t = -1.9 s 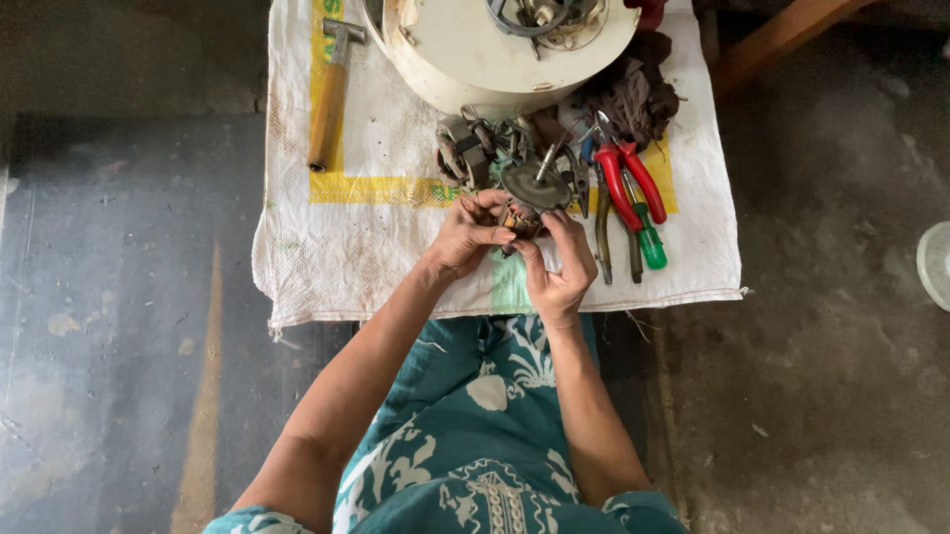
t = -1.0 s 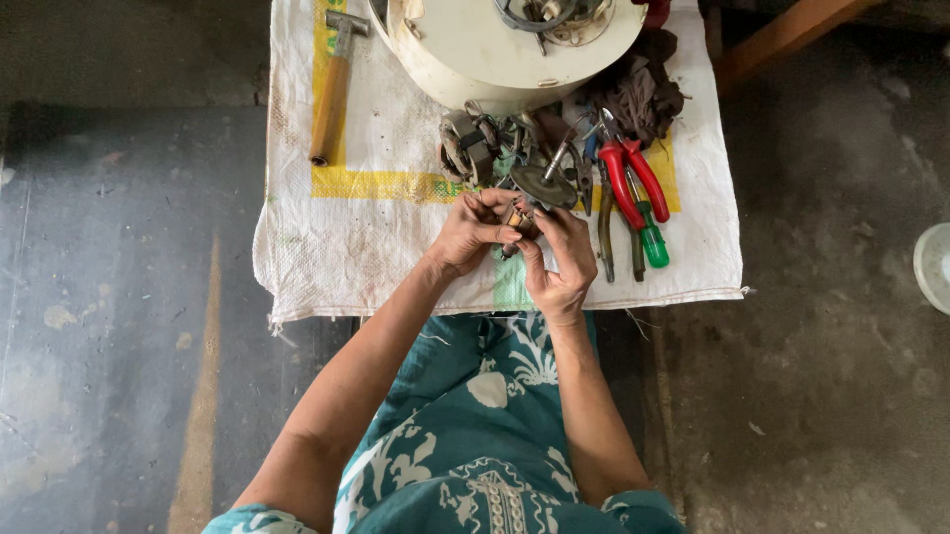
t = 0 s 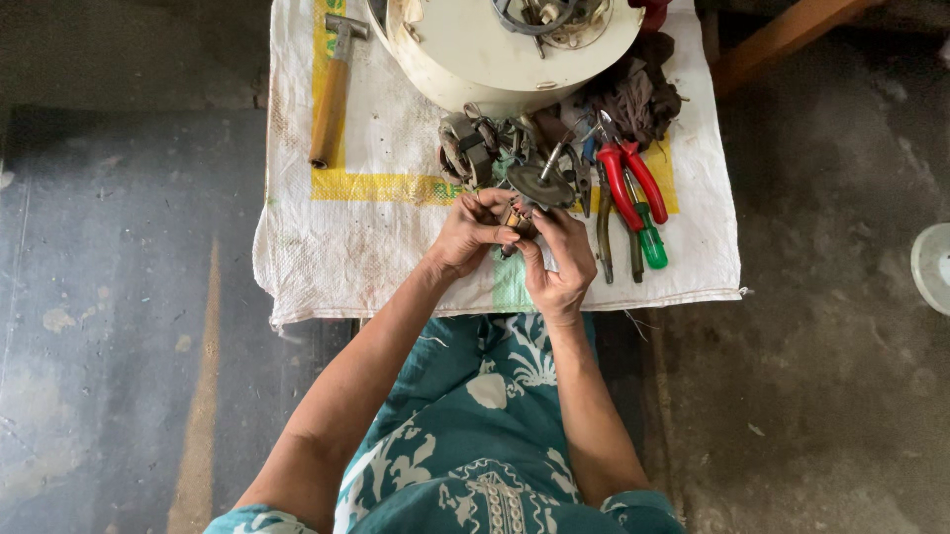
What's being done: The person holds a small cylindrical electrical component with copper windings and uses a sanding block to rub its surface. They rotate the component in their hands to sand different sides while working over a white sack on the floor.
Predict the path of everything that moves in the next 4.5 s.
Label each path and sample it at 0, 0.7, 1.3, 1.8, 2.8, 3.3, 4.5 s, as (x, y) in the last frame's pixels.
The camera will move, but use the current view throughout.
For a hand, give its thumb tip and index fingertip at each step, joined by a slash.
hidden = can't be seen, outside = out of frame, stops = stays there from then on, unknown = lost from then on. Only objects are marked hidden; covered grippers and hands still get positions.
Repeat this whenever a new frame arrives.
copper-wound motor armature with fan disc: (527, 206) (537, 197) (542, 205) (550, 208) (541, 211) stops
left hand: (516, 237)/(521, 197) (524, 228)/(520, 183) (533, 236)/(519, 189) (544, 248)/(533, 188) (533, 245)/(526, 196) (530, 239)/(521, 198) (539, 247)/(522, 200)
right hand: (517, 237)/(537, 209) (543, 225)/(556, 194) (535, 229)/(545, 200) (549, 233)/(573, 180) (537, 236)/(563, 175) (517, 237)/(555, 174) (539, 232)/(565, 180)

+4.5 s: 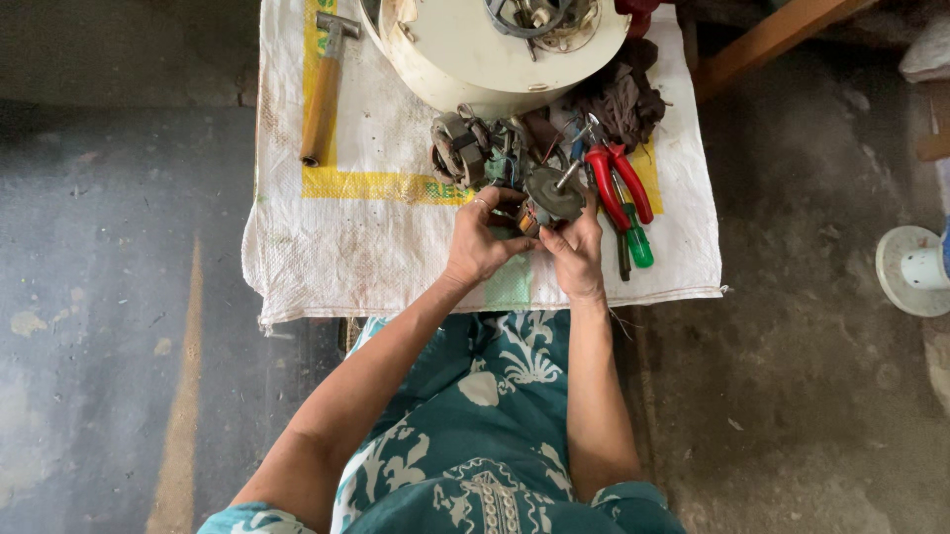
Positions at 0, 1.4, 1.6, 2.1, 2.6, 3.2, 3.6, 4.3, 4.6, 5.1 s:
right hand: (540, 230)/(566, 178) (555, 216)/(557, 187) (572, 213)/(555, 185) (566, 222)/(560, 185) (564, 211)/(560, 180) (552, 236)/(568, 217) (540, 229)/(554, 212) (537, 223)/(550, 210) stops

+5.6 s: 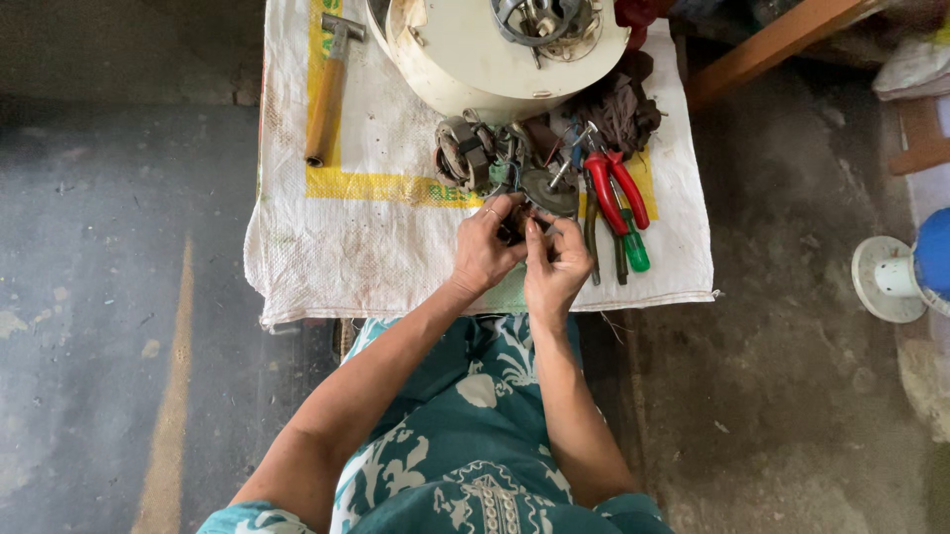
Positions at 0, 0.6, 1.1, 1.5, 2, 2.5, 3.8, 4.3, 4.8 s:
copper-wound motor armature with fan disc: (533, 212) (528, 212) (523, 213) (520, 219) (505, 227) (495, 225) (498, 226) (507, 216) (523, 225)
left hand: (533, 235)/(521, 196) (529, 233)/(517, 199) (528, 239)/(512, 211) (526, 258)/(517, 206) (498, 260)/(504, 207) (489, 258)/(494, 207) (472, 207)/(515, 223) (490, 193)/(528, 223) (509, 202)/(546, 234)
right hand: (530, 223)/(537, 217) (525, 222)/(533, 215) (523, 236)/(539, 223) (554, 234)/(558, 218) (533, 241)/(529, 229) (526, 245)/(520, 232) (531, 237)/(527, 232) (537, 245)/(535, 238) (547, 249)/(547, 240)

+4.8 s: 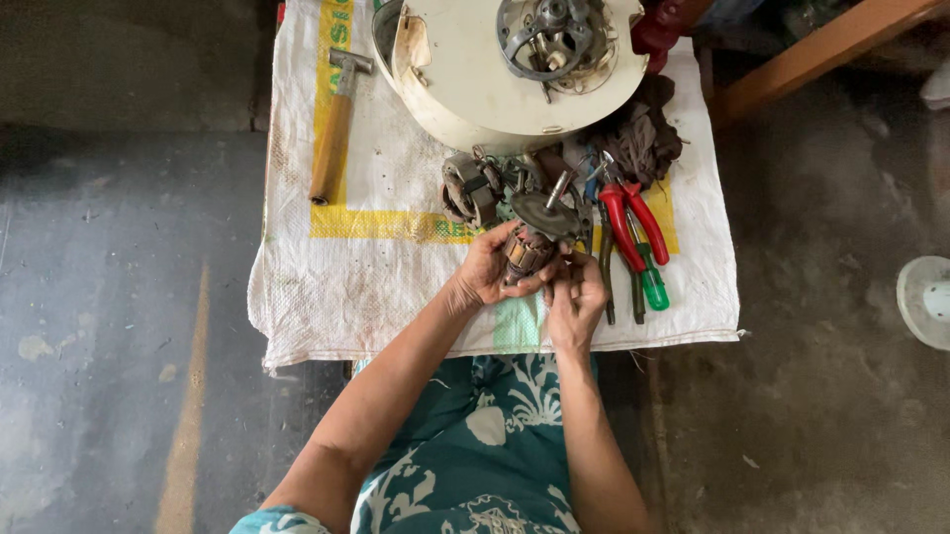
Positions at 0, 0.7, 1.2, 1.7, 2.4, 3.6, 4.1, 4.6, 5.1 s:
copper-wound motor armature with fan disc: (533, 239) (520, 238) (521, 240) (538, 240) (577, 218) (547, 242) (546, 251) (558, 250) (557, 250)
left hand: (518, 216)/(558, 248) (521, 219)/(539, 253) (521, 216)/(549, 249) (527, 209)/(558, 253) (543, 204)/(579, 208) (555, 270)/(562, 236) (552, 283)/(558, 251) (558, 277)/(562, 247) (563, 278)/(564, 233)
right hand: (559, 263)/(558, 253) (561, 263)/(559, 253) (559, 265)/(558, 254) (573, 260)/(578, 247) (569, 253)/(605, 235) (608, 230)/(586, 214) (585, 239)/(570, 221) (591, 240)/(579, 224) (567, 257)/(575, 227)

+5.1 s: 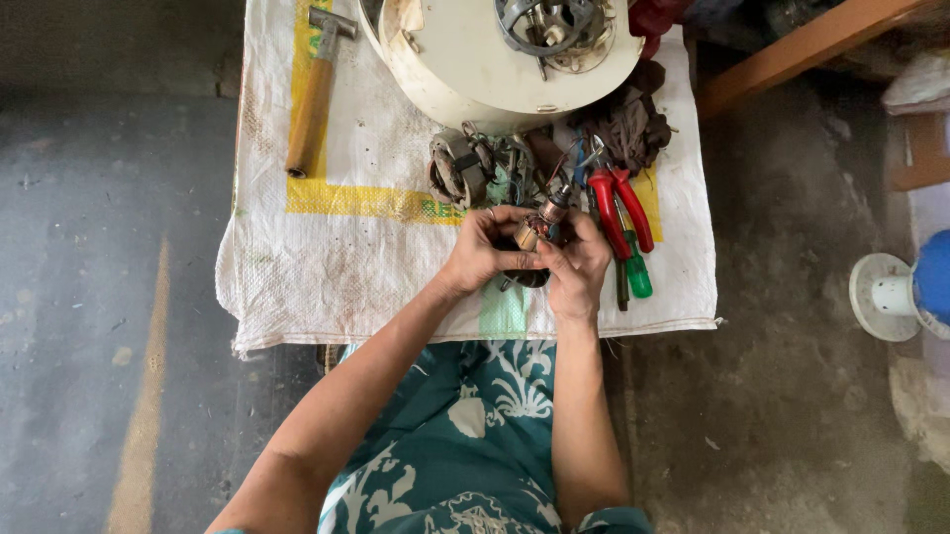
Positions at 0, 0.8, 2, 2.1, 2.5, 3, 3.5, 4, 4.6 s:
copper-wound motor armature with fan disc: (534, 234) (556, 232) stops
left hand: (539, 263)/(541, 218) (542, 259)/(549, 206) (553, 255)/(541, 194) (554, 256)/(541, 189) (557, 258)/(544, 200) (562, 258)/(546, 208) stops
right hand: (544, 242)/(553, 211) (560, 245)/(571, 199) (573, 238)/(570, 182) (573, 237)/(568, 181) (577, 217)/(565, 180) (583, 212)/(569, 184) (567, 211)/(564, 181) (562, 219)/(567, 184) (585, 216)/(570, 180)

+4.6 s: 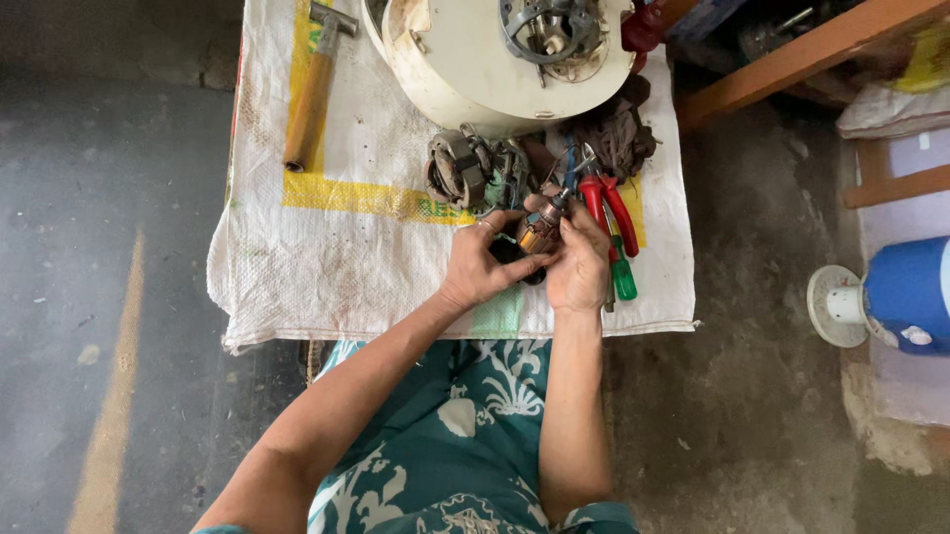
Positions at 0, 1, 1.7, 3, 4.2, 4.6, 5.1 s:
copper-wound motor armature with fan disc: (536, 234) (520, 230) (506, 225) (509, 212) stops
left hand: (544, 264)/(523, 219) (527, 258)/(507, 211) (515, 249)/(496, 206) (513, 242)/(488, 196) stops
right hand: (567, 224)/(553, 189) (530, 219)/(536, 186) (511, 220)/(522, 182) (522, 204)/(514, 183) (527, 207)/(516, 183) (526, 208)/(516, 187) (530, 210)/(521, 190)

